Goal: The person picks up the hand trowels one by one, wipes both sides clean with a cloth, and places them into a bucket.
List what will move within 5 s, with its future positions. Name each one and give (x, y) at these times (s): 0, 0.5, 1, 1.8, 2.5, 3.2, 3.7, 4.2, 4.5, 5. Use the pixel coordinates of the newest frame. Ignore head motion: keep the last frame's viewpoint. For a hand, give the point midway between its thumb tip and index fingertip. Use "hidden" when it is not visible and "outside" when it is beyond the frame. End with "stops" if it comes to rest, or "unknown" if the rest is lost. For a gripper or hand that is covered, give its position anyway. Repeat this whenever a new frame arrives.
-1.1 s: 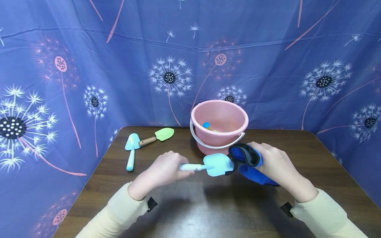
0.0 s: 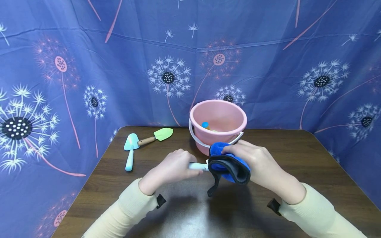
light blue square-bladed trowel: (205, 167) (200, 166) (202, 167) (205, 170) (206, 168) (196, 163) (200, 162) (204, 163) stops
blue cloth with black trim: (229, 165) (222, 170) (226, 171) (236, 167) (242, 153) (217, 164) (219, 164) (223, 165) (229, 163) (242, 163)
left hand: (200, 174) (200, 172) (199, 174) (194, 176) (196, 174) (200, 170) (199, 167) (199, 169) (197, 169) (193, 171)
right hand: (227, 163) (221, 168) (226, 168) (236, 165) (241, 149) (218, 163) (221, 162) (227, 163) (233, 162) (244, 160)

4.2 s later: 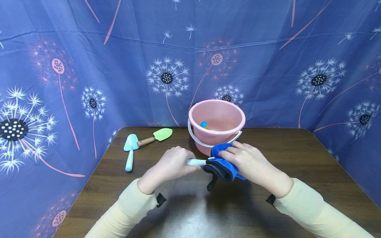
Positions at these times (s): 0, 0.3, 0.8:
blue cloth with black trim: (223, 164) (229, 162) (241, 162)
right hand: (226, 162) (232, 162) (244, 159)

